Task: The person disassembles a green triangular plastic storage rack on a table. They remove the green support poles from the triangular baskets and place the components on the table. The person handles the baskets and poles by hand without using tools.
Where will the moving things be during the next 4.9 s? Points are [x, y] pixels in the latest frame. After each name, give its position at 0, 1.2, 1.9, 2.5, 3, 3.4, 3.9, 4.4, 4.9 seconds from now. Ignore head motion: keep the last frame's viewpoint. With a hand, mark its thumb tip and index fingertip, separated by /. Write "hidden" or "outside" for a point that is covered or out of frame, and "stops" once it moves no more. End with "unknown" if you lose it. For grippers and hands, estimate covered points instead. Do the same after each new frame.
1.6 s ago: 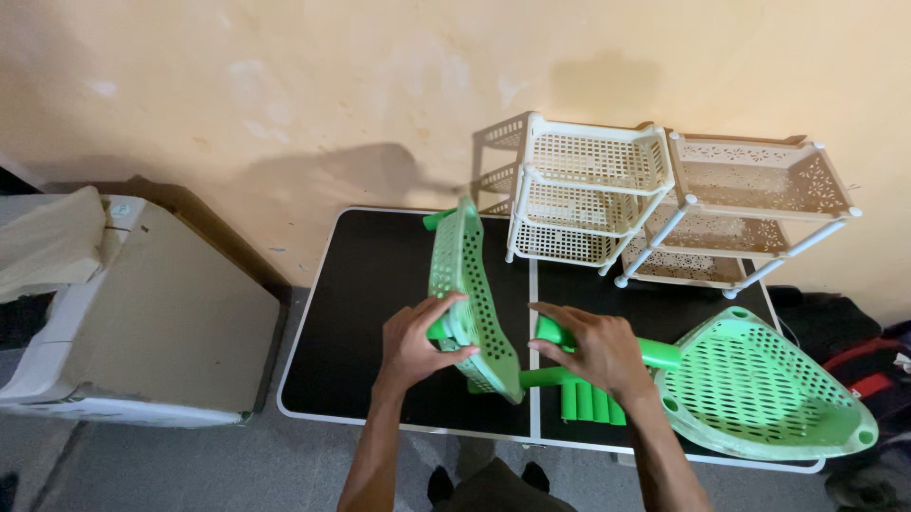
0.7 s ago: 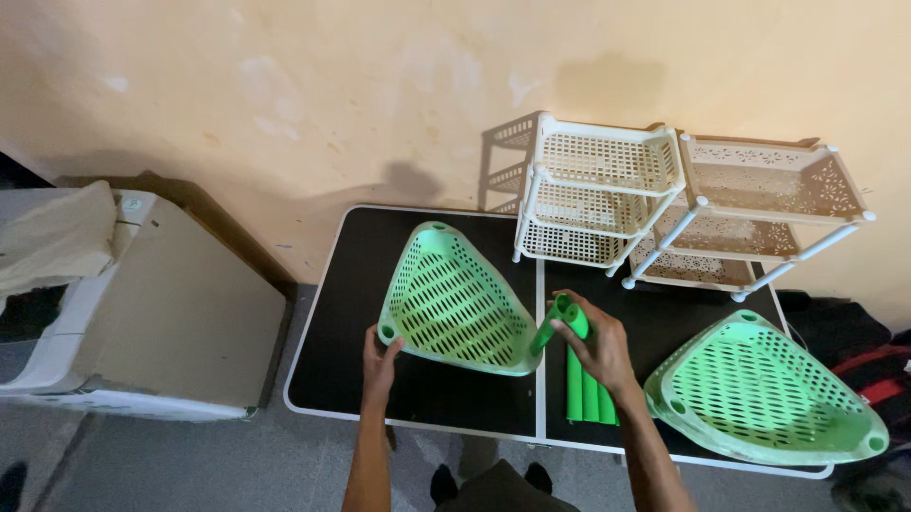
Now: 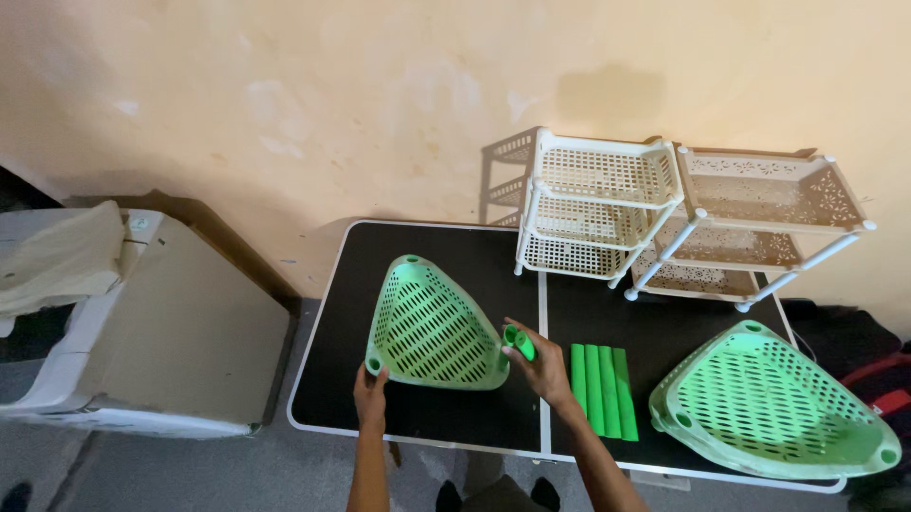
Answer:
green plastic pole: [524, 347] [569, 338] [580, 352] [598, 362] [586, 360] [563, 374] [566, 381] stops
left hand: [385, 367]/[371, 356] [575, 365]/[577, 343] [589, 367]/[605, 358] [609, 378]/[603, 355] [593, 379]/[585, 359] [574, 377]/[564, 361] [573, 381]/[563, 365] [573, 383]/[562, 363] [569, 390]/[563, 368]
right hand: [503, 351]/[507, 320] [569, 434]/[577, 375] [609, 393]/[594, 368] [600, 393]/[604, 369] [595, 399]/[601, 381] [570, 407]/[580, 377] [567, 414]/[574, 383] [567, 419]/[574, 386] [568, 424]/[572, 387]

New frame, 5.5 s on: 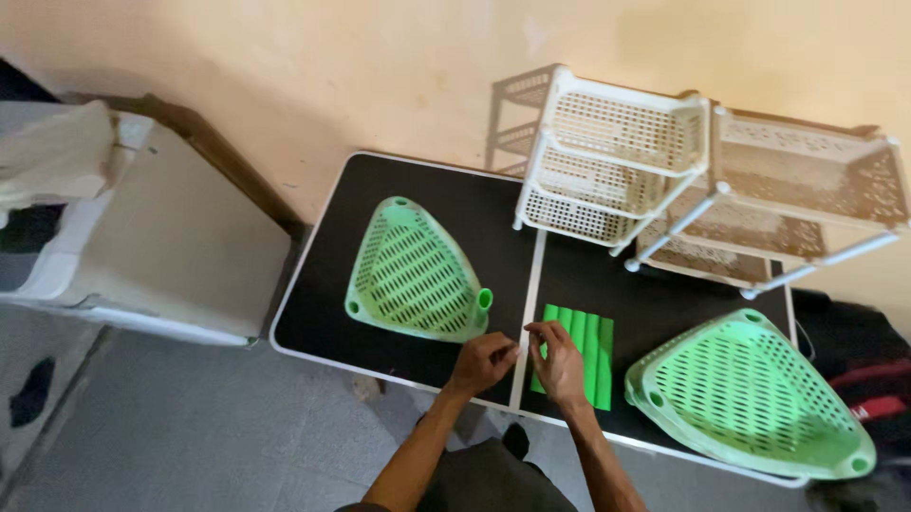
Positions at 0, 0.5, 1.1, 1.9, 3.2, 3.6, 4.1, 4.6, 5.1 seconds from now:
green triangular basket: [411, 277] [411, 277] [401, 266] [348, 182] [406, 271] [414, 301] [409, 275] [404, 270] [407, 288]
green plastic pole: [483, 306] [483, 306] [474, 293] [416, 236] [498, 280] [523, 298] [485, 274] [516, 306] [504, 309]
left hand: [516, 348]/[513, 346] [352, 288]/[317, 278] [361, 295]/[328, 277] [366, 227]/[352, 194] [440, 283]/[431, 243] [441, 288]/[426, 248] [409, 264]/[383, 234] [348, 279]/[333, 260] [343, 302]/[330, 289]
right hand: [529, 339]/[531, 328] [427, 340]/[426, 317] [465, 324]/[470, 308] [374, 250]/[381, 223] [437, 283]/[449, 246] [462, 294]/[466, 250] [465, 284]/[479, 253] [507, 304]/[512, 307] [496, 316]/[502, 312]

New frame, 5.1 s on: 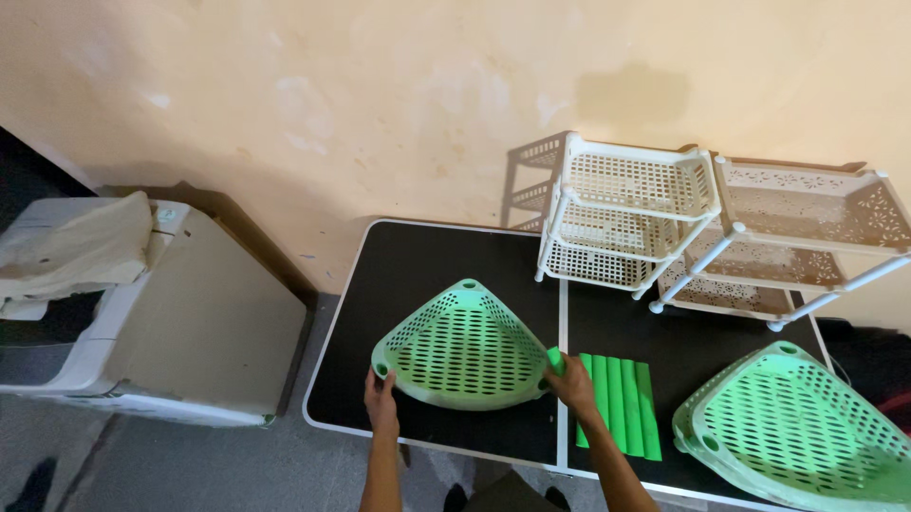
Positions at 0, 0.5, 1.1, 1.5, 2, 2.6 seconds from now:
green plastic pole: [557, 363] [558, 339] [526, 347] [531, 324] [569, 377] [579, 353]
left hand: [392, 368]/[376, 357] [387, 368]/[370, 366] [514, 342]/[533, 341] [532, 339]/[527, 312] [546, 370]/[558, 360] [578, 367]/[566, 337]
right hand: [545, 370]/[550, 365] [538, 347]/[544, 331] [494, 376]/[490, 339] [521, 382]/[542, 328] [548, 362]/[552, 341] [597, 370]/[593, 343]

